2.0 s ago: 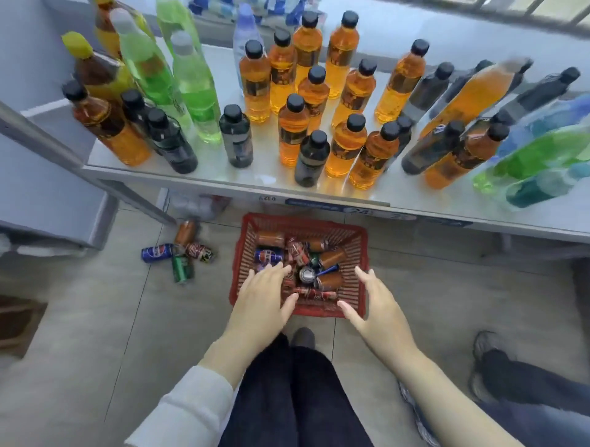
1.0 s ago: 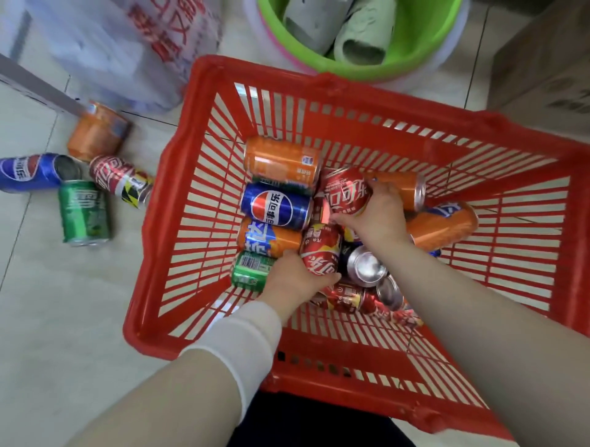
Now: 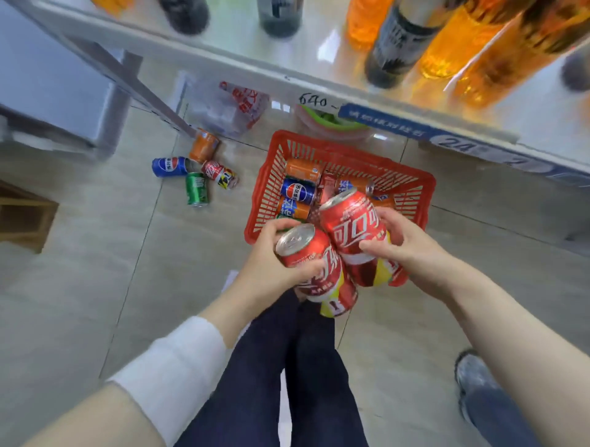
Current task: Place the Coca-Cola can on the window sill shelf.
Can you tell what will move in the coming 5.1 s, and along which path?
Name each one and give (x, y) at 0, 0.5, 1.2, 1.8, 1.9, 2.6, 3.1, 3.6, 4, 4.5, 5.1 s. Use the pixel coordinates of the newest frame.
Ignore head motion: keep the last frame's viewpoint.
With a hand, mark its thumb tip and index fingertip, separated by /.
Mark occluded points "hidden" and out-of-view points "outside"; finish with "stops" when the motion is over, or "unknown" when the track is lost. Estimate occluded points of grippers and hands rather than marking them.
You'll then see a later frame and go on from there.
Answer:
red Coca-Cola can: (315, 269) (298, 368) hidden hidden hidden hidden hidden hidden hidden hidden hidden
right hand: (354, 251)/(352, 215) (515, 434)/(427, 254) unknown

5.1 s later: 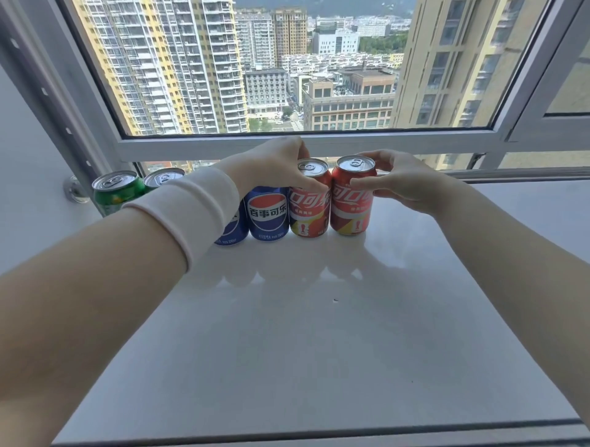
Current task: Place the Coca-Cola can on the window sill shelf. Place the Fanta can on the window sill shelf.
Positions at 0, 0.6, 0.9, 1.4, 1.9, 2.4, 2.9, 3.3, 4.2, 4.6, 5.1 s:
left hand: (328, 188)/(309, 158) (322, 178)/(314, 155) (322, 178)/(315, 157) (324, 177)/(315, 156) (329, 178)/(307, 168) (329, 179)/(302, 170) (329, 182)/(308, 164) (328, 180)/(309, 157) (430, 353)/(395, 286) outside outside
right hand: (349, 185)/(351, 161) (348, 175)/(354, 157) (353, 177)/(353, 158) (352, 177)/(352, 159) (351, 177)/(352, 159) (351, 177)/(353, 158) (347, 174)/(359, 158) (347, 173)/(359, 158) (505, 384)/(522, 311) outside outside

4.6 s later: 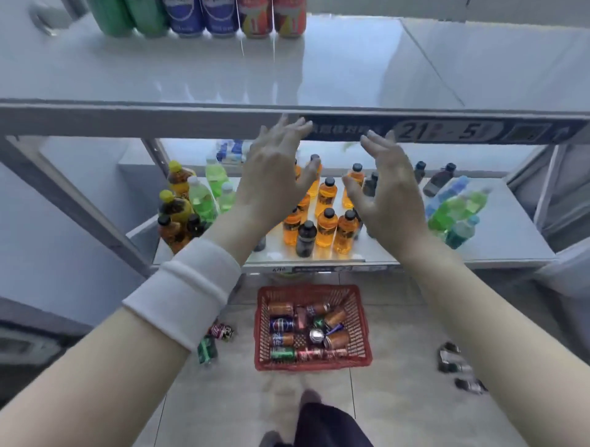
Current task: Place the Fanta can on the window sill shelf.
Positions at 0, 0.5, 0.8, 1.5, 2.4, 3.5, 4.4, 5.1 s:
orange Fanta can: (335, 317) (335, 317) (335, 317) (335, 317) (333, 315) (346, 276) (223, 139) (222, 90)
orange Fanta can: (336, 340) (336, 340) (336, 340) (336, 340) (334, 340) (379, 289) (334, 146) (309, 88)
left hand: (315, 158)/(306, 126) (308, 273)/(301, 249) (323, 311)/(318, 290) (324, 325)/(321, 320) (332, 319)/(327, 321) (340, 301)/(339, 286) (250, 153)/(251, 150) (254, 116)/(245, 94)
right hand: (344, 174)/(363, 142) (350, 291)/(361, 262) (364, 319)/(367, 293) (339, 345)/(335, 332) (334, 349)/(331, 330) (385, 274)/(364, 280) (352, 150)/(335, 138) (321, 100)/(310, 93)

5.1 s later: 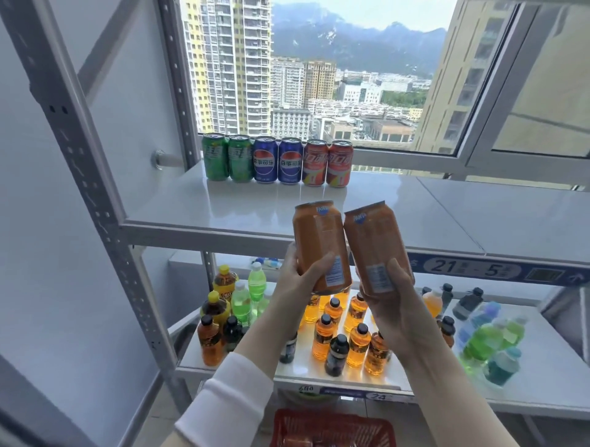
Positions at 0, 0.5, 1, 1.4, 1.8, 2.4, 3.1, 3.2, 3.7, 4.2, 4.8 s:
orange Fanta can: (322, 247) (347, 209) (357, 202) (352, 203) (354, 205) (357, 205) (368, 183) (368, 184) (369, 182) (367, 169) (360, 172)
orange Fanta can: (378, 249) (397, 211) (397, 205) (390, 207) (393, 207) (394, 208) (400, 188) (399, 189) (398, 188) (396, 174) (387, 172)
left hand: (338, 262)/(323, 240) (374, 213)/(341, 195) (376, 211)/(353, 184) (369, 218)/(345, 187) (368, 226)/(352, 194) (365, 215)/(355, 184) (379, 188)/(367, 166) (379, 188)/(367, 166) (383, 170)/(385, 142) (384, 153)/(382, 141) (378, 157)/(371, 144)
right hand: (391, 262)/(370, 245) (400, 219)/(388, 212) (388, 215)/(401, 194) (375, 215)/(402, 190) (378, 222)/(400, 203) (392, 210)/(405, 184) (398, 187)/(409, 166) (398, 186)/(409, 166) (400, 170)/(403, 152) (396, 158)/(398, 146) (388, 156)/(391, 145)

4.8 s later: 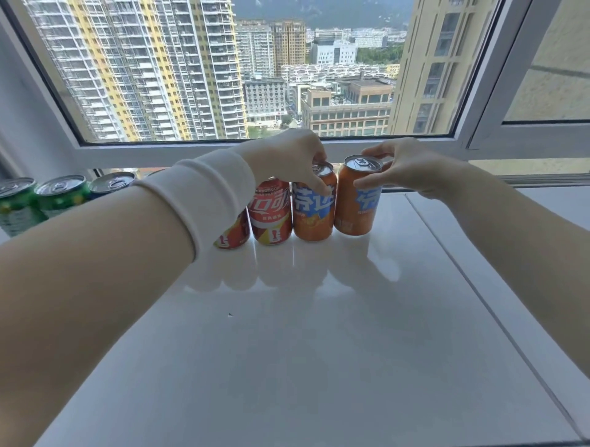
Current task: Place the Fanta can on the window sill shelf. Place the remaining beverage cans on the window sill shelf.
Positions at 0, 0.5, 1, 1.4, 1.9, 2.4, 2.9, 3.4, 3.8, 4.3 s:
left hand: (334, 189)/(322, 159) (336, 191)/(322, 160) (337, 193)/(320, 160) (330, 191)/(321, 159) (327, 191)/(323, 165) (328, 191)/(319, 158) (329, 230)/(319, 174) outside/(271, 367) outside outside
right hand: (353, 186)/(358, 157) (347, 187)/(356, 158) (349, 186)/(359, 159) (350, 180)/(364, 161) (349, 179)/(367, 162) (349, 179)/(367, 160) (357, 211)/(392, 174) outside/(418, 371) outside outside

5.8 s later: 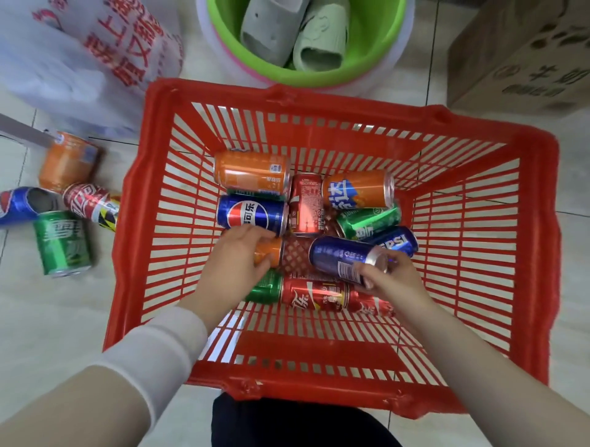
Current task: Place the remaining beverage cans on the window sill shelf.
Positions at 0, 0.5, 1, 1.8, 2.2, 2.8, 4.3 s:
blue Pepsi can: (347, 260) (337, 286) (344, 292) (304, 254) (299, 254) hidden hidden
blue Pepsi can: (392, 243) (392, 243) (392, 243) (370, 256) (377, 259) (474, 343) hidden
left hand: (271, 253)/(273, 230) (318, 249)/(322, 262) (334, 254)/(347, 263) (303, 234)/(313, 236) (294, 234)/(306, 236) (233, 360)/(289, 316) unknown
right hand: (349, 264)/(370, 250) (345, 313)/(364, 277) (332, 346)/(364, 284) (388, 264)/(371, 227) (405, 282)/(395, 248) (459, 345)/(464, 299) unknown

